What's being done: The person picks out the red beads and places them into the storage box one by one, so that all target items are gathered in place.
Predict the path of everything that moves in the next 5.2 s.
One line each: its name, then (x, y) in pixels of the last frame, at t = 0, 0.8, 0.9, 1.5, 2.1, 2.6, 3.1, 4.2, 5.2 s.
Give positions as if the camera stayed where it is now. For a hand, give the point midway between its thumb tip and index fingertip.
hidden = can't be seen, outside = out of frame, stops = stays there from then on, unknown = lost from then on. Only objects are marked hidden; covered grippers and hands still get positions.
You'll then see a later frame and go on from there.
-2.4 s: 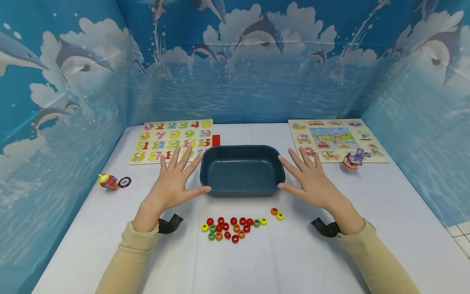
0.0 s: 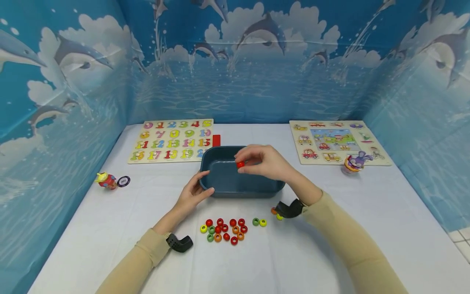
red bead: (240, 165) (217, 167) stops
red bead: (242, 222) (242, 222) (242, 222) (242, 222) (242, 222) (241, 221) (240, 221) (224, 167) (224, 170)
right hand: (245, 167) (222, 170) (222, 171) (227, 158) (250, 218) (247, 220) (246, 223) (229, 167) (243, 212)

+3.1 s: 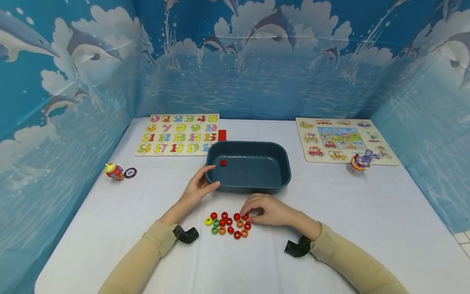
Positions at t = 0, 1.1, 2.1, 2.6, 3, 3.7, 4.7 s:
red bead: (245, 216) (230, 162) stops
red bead: (248, 225) (248, 225) (248, 225) (248, 225) (246, 222) (240, 159) (237, 164)
right hand: (251, 218) (235, 163) (249, 207) (253, 227) (252, 224) (245, 158) (242, 164)

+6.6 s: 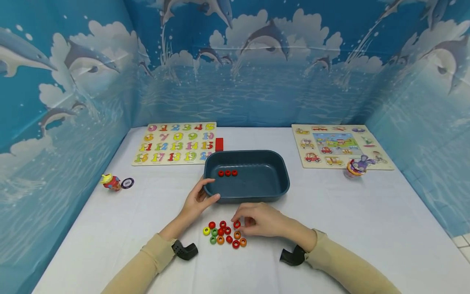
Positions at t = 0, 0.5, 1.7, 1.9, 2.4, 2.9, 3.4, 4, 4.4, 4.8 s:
red bead: (236, 225) (242, 173) stops
red bead: (236, 244) (236, 244) (236, 244) (236, 244) (236, 244) (235, 245) (243, 185) (244, 164) (244, 171) (244, 171)
right hand: (243, 227) (249, 177) (245, 167) (241, 182) (244, 247) (241, 246) (249, 188) (250, 165) (250, 172) (250, 171)

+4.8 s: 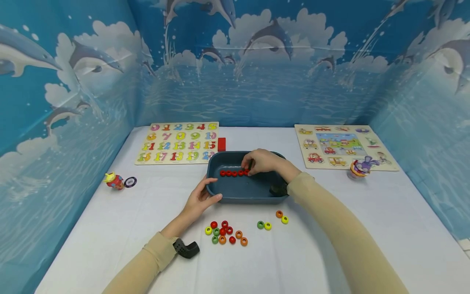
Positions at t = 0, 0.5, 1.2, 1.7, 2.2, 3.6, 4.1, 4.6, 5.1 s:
red bead: (232, 240) (232, 240) (232, 240) (233, 229) (231, 170) (223, 183) stops
right hand: (253, 171) (245, 191) (236, 244) (237, 232) (236, 175) (229, 171) (241, 215) (236, 233) (235, 230)

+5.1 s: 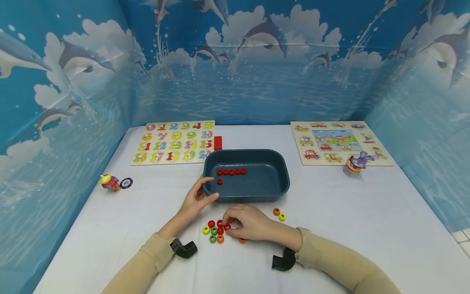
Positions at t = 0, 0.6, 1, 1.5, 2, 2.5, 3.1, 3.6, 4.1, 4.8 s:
red bead: (227, 227) (231, 180) (226, 171) (224, 178) (224, 180) stops
red bead: (220, 223) (220, 223) (220, 223) (220, 223) (220, 223) (220, 223) (220, 223) (220, 224) (234, 191) (233, 175)
right hand: (232, 229) (238, 183) (234, 171) (230, 177) (230, 179) (233, 178) (228, 223) (225, 225) (238, 194) (238, 175)

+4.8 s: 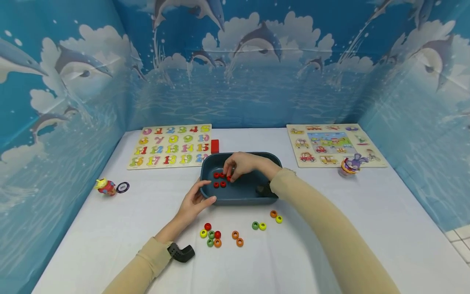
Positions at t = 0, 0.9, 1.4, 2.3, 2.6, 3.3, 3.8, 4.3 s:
red bead: (217, 234) (217, 234) (218, 234) (231, 195) (232, 171) (235, 181) stops
right hand: (235, 178) (227, 191) (223, 238) (236, 198) (238, 173) (240, 180) (233, 175) (216, 224)

